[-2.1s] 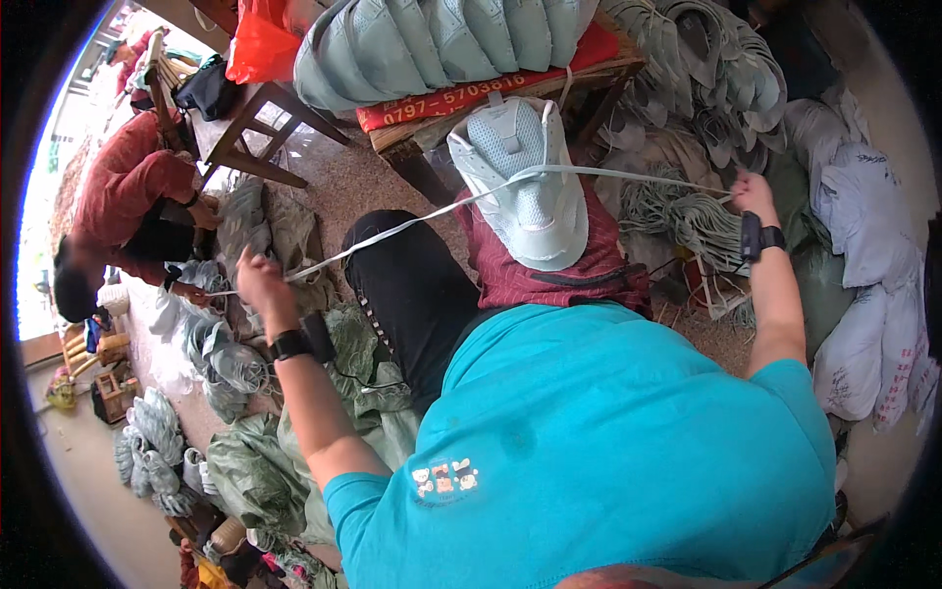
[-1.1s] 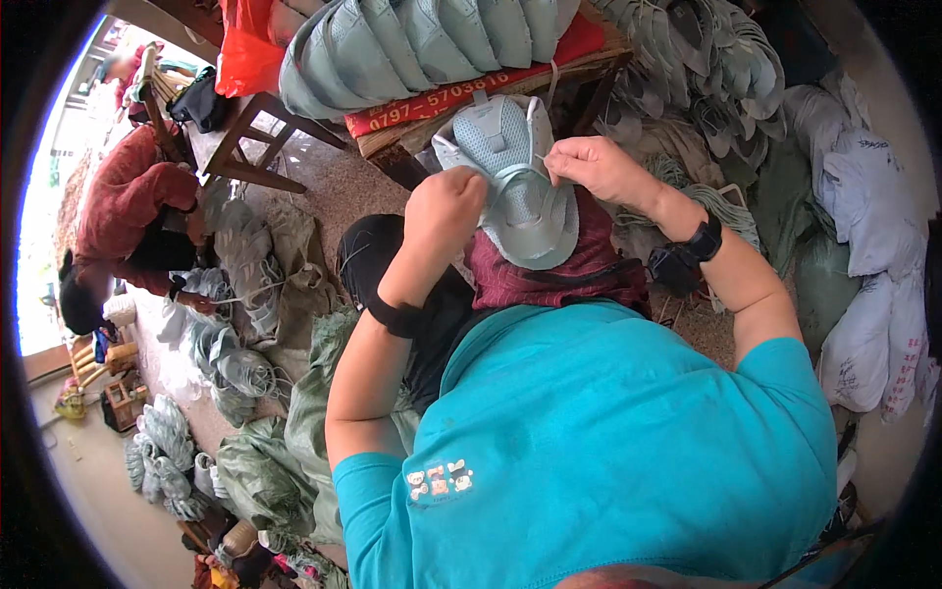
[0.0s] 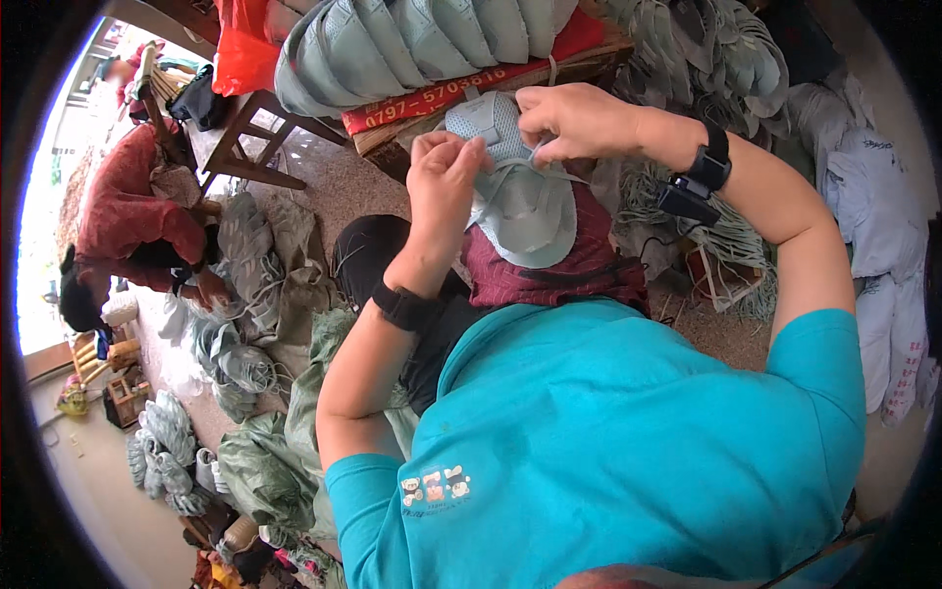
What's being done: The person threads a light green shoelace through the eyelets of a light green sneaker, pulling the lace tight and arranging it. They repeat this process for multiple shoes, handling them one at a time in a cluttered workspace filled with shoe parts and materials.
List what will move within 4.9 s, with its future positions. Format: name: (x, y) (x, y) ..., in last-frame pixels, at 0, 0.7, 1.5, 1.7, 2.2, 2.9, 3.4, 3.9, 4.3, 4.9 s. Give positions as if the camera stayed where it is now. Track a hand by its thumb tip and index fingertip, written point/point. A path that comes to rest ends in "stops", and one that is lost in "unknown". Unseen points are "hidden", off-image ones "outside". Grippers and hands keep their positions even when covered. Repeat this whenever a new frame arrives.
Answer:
light green shoelace: (512, 165) (479, 179) (506, 153) (505, 155) (506, 157) (502, 159) stops
left hand: (484, 142)/(488, 161) (304, 74)/(396, 113) (197, 278)/(202, 273) (276, 196)/(271, 179) (461, 173)/(467, 175) (461, 173)/(460, 178) (453, 172)/(453, 153) (466, 137)/(471, 151) (403, 141)/(417, 138) (479, 186)/(481, 174)
right hand: (544, 158)/(547, 140) (431, 75)/(392, 111) (779, 58)/(772, 54) (674, 59)/(663, 52) (547, 145)/(556, 145) (540, 133)/(548, 132) (553, 136)/(534, 120) (500, 125)/(514, 132) (512, 117)/(508, 110) (528, 154)/(520, 143)

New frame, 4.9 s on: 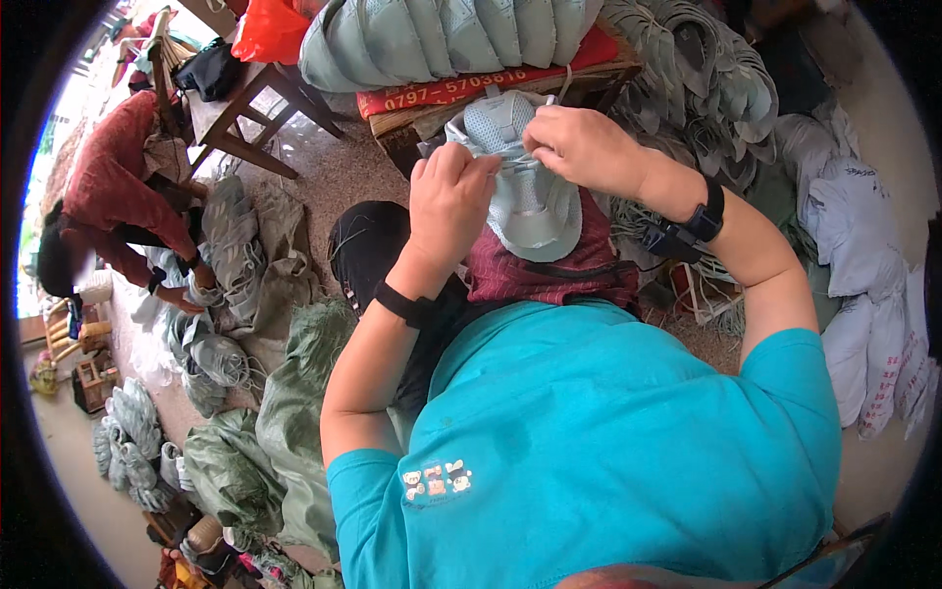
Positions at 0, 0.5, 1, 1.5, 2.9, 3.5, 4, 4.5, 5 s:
left hand: (490, 178)/(494, 166) (488, 175)/(487, 165) (463, 171)/(461, 162) (486, 164)/(480, 153) (490, 172)/(491, 162) (488, 179)/(487, 168) (484, 182)/(477, 169) (486, 199)/(477, 188) (460, 146)/(465, 128)
right hand: (539, 151)/(533, 141) (544, 151)/(538, 143) (561, 156)/(551, 148) (524, 145)/(527, 130) (542, 113)/(541, 111) (517, 135)/(518, 129) (509, 134)/(506, 116) (520, 152)/(525, 145) (530, 137)/(535, 129)

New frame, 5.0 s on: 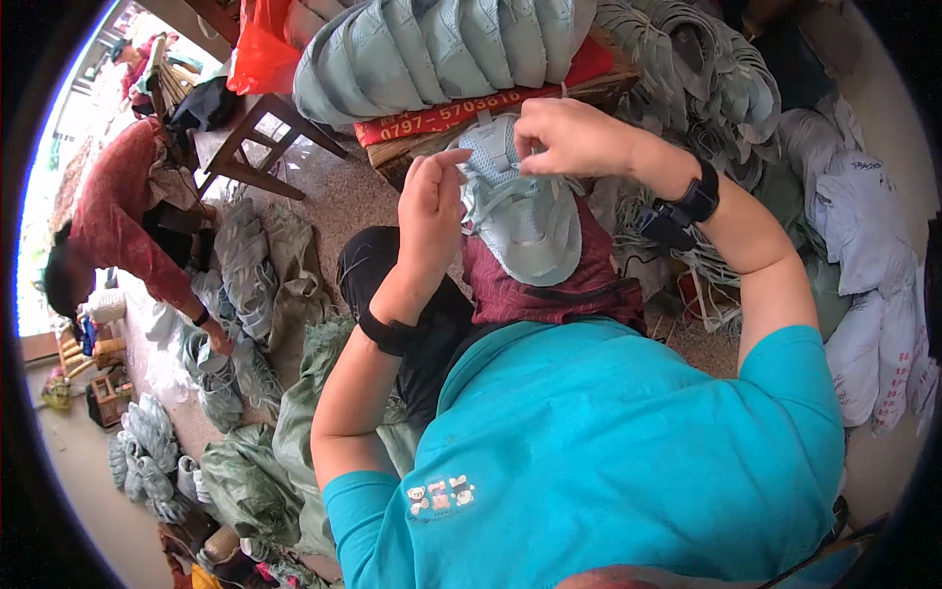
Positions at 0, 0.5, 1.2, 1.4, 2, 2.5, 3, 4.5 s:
light green shoelace: (506, 187) (484, 190) (488, 190) (484, 193) (500, 181) (506, 184) (502, 196) (510, 158)
left hand: (458, 173)/(463, 155) (434, 166)/(437, 153) (440, 181)/(440, 179) (445, 182)/(443, 181) (445, 168)/(438, 164) (479, 180)/(471, 176) (487, 184)/(481, 174) (315, 187)/(312, 191)
right hand: (528, 160)/(533, 151) (499, 167)/(499, 156) (505, 153)/(496, 137) (492, 171)/(479, 154) (452, 141)/(443, 126) (412, 331)/(408, 319) (519, 170)/(519, 164) (723, 97)/(727, 96)

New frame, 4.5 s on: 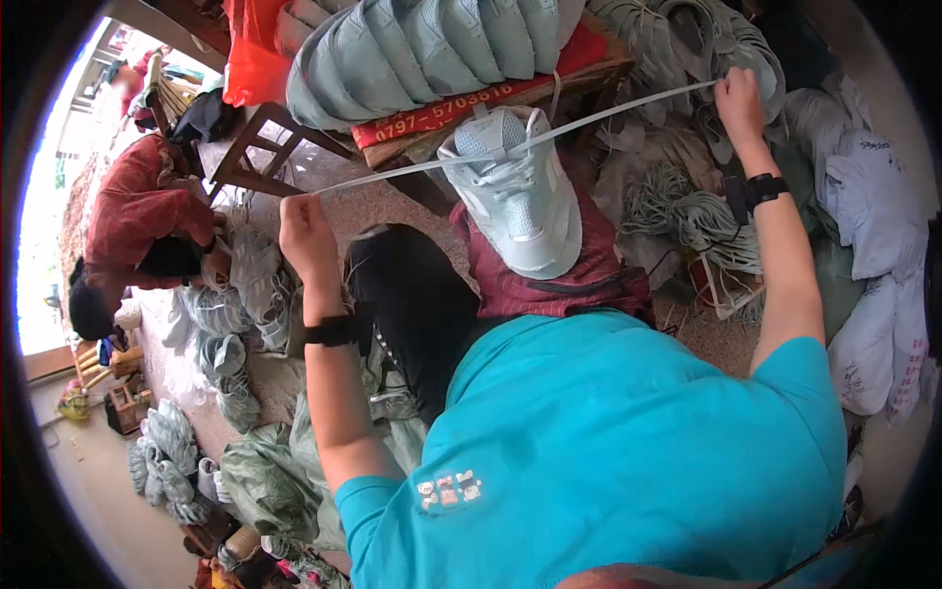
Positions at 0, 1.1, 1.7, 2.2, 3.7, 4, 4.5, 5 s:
light green shoelace: (505, 153) (504, 168) (506, 161) (507, 158) (505, 174) stops
left hand: (316, 194)/(313, 198) (469, 173)/(458, 175) (465, 170)/(462, 175) (413, 216)/(415, 206) (280, 243)/(273, 233) (405, 178)/(411, 171) (464, 178)/(461, 185) (462, 169)/(458, 157)
right hand: (721, 78)/(726, 77) (522, 141)/(518, 136) (548, 137)/(563, 144) (573, 98)/(556, 121) (696, 142)/(686, 132) (558, 139)/(559, 141) (548, 145)/(538, 126) (533, 149)/(522, 131)

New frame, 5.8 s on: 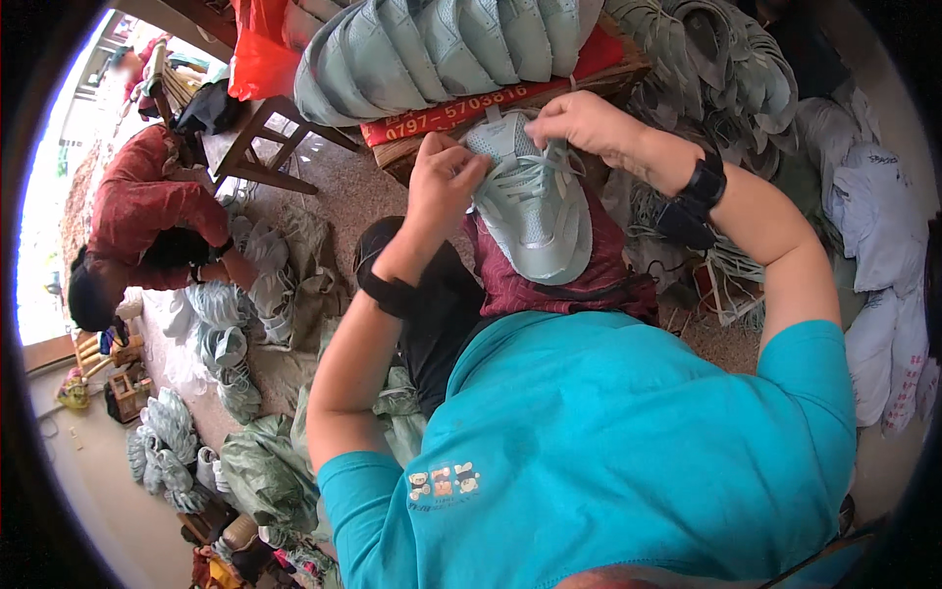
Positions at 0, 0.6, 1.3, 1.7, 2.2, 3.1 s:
left hand: (486, 160)/(476, 165) (462, 124)/(482, 131) (411, 159)/(429, 170) (458, 174)/(464, 191) (460, 172)/(462, 195) (491, 148)/(481, 144)
right hand: (528, 135)/(538, 145) (489, 94)/(478, 114) (589, 113)/(585, 113) (566, 133)/(572, 129) (561, 135)/(546, 121) (563, 130)/(558, 128)

